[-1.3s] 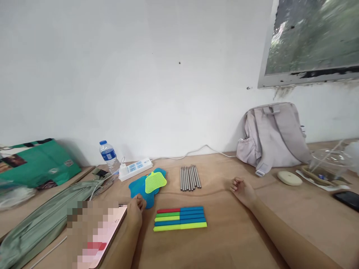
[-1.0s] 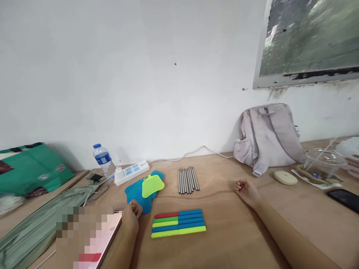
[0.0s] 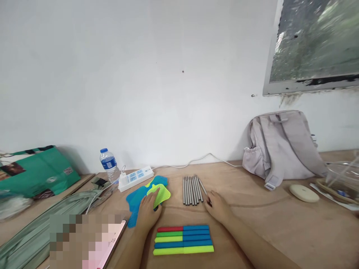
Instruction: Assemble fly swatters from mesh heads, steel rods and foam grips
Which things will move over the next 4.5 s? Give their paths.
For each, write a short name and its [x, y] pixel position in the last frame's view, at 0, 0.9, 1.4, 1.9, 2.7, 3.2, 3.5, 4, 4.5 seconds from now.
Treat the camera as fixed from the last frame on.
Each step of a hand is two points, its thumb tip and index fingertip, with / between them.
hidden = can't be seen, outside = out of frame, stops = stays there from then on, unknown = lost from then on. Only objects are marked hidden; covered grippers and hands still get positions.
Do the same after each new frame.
neon yellow mesh swatter head: [160, 195] [169, 208] [176, 219] [184, 223] [188, 230] [185, 225] [204, 170] [305, 222] [318, 255]
telescopic steel rod: [205, 191] [238, 201] [233, 220] [227, 226] [233, 235] [231, 237] [237, 211] [247, 234] [246, 249]
right hand: [207, 202]/[207, 202] [243, 212]/[239, 215] [240, 221]/[249, 237] [236, 227]/[243, 244] [238, 235]/[244, 249] [237, 234]/[244, 254] [243, 217]/[242, 230] [237, 239]/[237, 244] [243, 250]/[234, 247]

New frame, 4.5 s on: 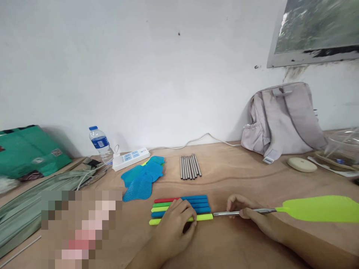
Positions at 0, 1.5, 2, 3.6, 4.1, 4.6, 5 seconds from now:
neon yellow mesh swatter head: [320, 209] [304, 201] [296, 201] [261, 176] [271, 189] [268, 182] [277, 177]
telescopic steel rod: [244, 212] [245, 209] [240, 210] [231, 199] [226, 195] [226, 188] [226, 186]
neon yellow foam grip: [199, 217] [205, 220] [204, 217] hidden [209, 202] [204, 197] hidden
left hand: [192, 221]/[197, 225] [199, 227]/[202, 226] [198, 224]/[202, 219] [213, 218]/[223, 204] [209, 208]/[215, 195] [202, 201]/[210, 190] [191, 198]/[198, 188]
right hand: [241, 214]/[231, 212] [240, 215]/[246, 207] [248, 187]/[240, 206] [229, 188]/[238, 193] [232, 186]/[237, 194] [236, 178]/[245, 187] [246, 171]/[253, 181]

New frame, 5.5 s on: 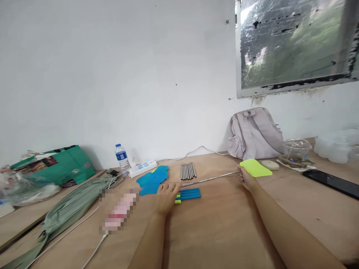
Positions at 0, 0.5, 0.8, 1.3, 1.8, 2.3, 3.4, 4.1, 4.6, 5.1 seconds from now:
neon yellow mesh swatter head: [255, 168] [255, 171] [264, 173] [265, 168] [270, 162] [283, 159] [279, 164] [273, 162] [276, 164] [271, 164]
telescopic steel rod: [210, 179] [207, 180] [217, 182] [211, 178] [214, 176] [219, 174] [220, 174] [211, 173] [213, 174] [209, 175]
left hand: [175, 190]/[181, 185] [171, 188]/[174, 186] [183, 190]/[183, 186] [172, 186]/[173, 185] [168, 187]/[170, 186] [167, 188]/[168, 186] [171, 184]/[173, 181] [161, 184]/[161, 182] [161, 184]/[156, 182] [148, 181]/[151, 188]
right hand: [236, 165]/[241, 172] [234, 166]/[240, 174] [228, 170]/[234, 178] [217, 172]/[225, 178] [227, 168]/[235, 174] [240, 164]/[249, 169] [234, 165]/[239, 174] [246, 160]/[251, 168] [257, 162]/[258, 169] [252, 162]/[254, 169]

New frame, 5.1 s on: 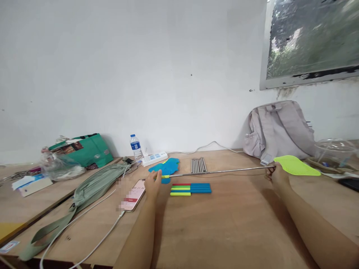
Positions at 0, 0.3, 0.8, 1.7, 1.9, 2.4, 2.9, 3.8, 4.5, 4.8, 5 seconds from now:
neon yellow mesh swatter head: [296, 166] [292, 166] [274, 165] [257, 167] [248, 156] [259, 178] [251, 180] [236, 183] [243, 174] [240, 149] [263, 162]
telescopic steel rod: [221, 171] [219, 172] [212, 173] [203, 175] [199, 168] [203, 179] [207, 180] [206, 182] [214, 177] [213, 166] [228, 176]
neon yellow foam grip: [164, 176] [164, 179] [168, 179] [167, 180] [164, 178] [165, 181] [172, 180] [191, 183] [197, 180] [198, 176] [209, 186]
left hand: [160, 171]/[162, 177] [156, 173]/[159, 180] [163, 174]/[166, 181] [162, 176]/[164, 182] [159, 175]/[161, 181] [160, 176]/[164, 183] [166, 174]/[169, 180] [187, 177]/[186, 186] [196, 184]/[195, 182] [198, 182]/[199, 177] [208, 190]/[212, 185]
right hand: [273, 161]/[274, 170] [268, 161]/[269, 170] [252, 162]/[252, 174] [242, 173]/[246, 175] [271, 158]/[262, 162] [257, 179]/[257, 175] unknown

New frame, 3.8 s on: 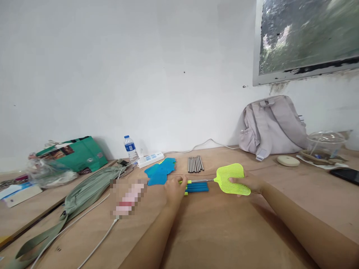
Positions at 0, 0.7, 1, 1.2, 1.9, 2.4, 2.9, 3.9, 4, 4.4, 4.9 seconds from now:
neon yellow mesh swatter head: [233, 179] [239, 170] [235, 146] [258, 158] [234, 147] [243, 159] stops
telescopic steel rod: [203, 181] [210, 176] [208, 164] [224, 174] [249, 161] [260, 168] stops
neon yellow foam grip: [187, 182] [193, 180] [194, 176] [205, 184] [258, 169] [268, 174] [281, 180] stops
telescopic steel rod: [202, 163] [202, 163] [202, 163] [202, 163] [202, 163] [202, 163] [202, 163] [203, 164] [205, 164] [211, 166] [226, 174]
left hand: [183, 177]/[183, 185] [192, 183]/[192, 181] [194, 181]/[196, 176] [204, 189]/[208, 183] [177, 178]/[180, 177] [174, 178]/[176, 176] [178, 181]/[182, 180] [200, 196]/[201, 192] [200, 196]/[202, 192] [195, 192]/[197, 189] [195, 194]/[196, 191]
right hand: [228, 180]/[224, 176] [242, 161]/[235, 164] [221, 174]/[216, 174] [208, 183]/[202, 182] [254, 169]/[250, 166] [266, 170]/[264, 167] [212, 178]/[207, 173] [208, 172]/[207, 170] [209, 171]/[210, 170] [215, 168]/[217, 169] [216, 184]/[217, 183]

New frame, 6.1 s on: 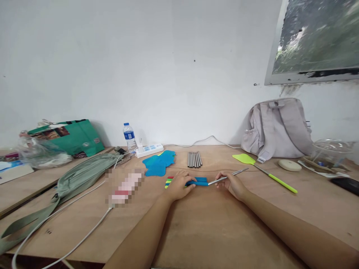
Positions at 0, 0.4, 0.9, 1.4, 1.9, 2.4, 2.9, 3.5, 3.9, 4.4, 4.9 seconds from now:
telescopic steel rod: [228, 176] [229, 174] [226, 179] [232, 188] [238, 190] [252, 179] [248, 179] [229, 197] [207, 169] [204, 170] [203, 172]
blue foam grip: [199, 184] [199, 178] [203, 182] [209, 190] [205, 185] [220, 172] [218, 172] [221, 173] [223, 173] [220, 175] [220, 175]
blue mesh swatter head: [155, 170] [155, 170] [155, 170] [155, 170] [155, 170] [157, 168] [158, 167] [165, 166] [178, 168] stops
left hand: [194, 186]/[196, 183] [195, 182]/[196, 179] [199, 187]/[200, 184] [206, 194]/[202, 191] [200, 186]/[201, 178] [165, 172]/[158, 163] [164, 169]/[161, 167] [161, 160]/[161, 160] [174, 163]/[172, 160] stops
right hand: [220, 172]/[219, 178] [220, 170]/[223, 175] [224, 170]/[219, 179] [227, 183]/[226, 183] [210, 185]/[210, 188] [225, 170]/[225, 175] [221, 172]/[223, 175] [223, 177]/[219, 177] [223, 177]/[217, 173] [220, 179]/[214, 175] [221, 179]/[214, 175]

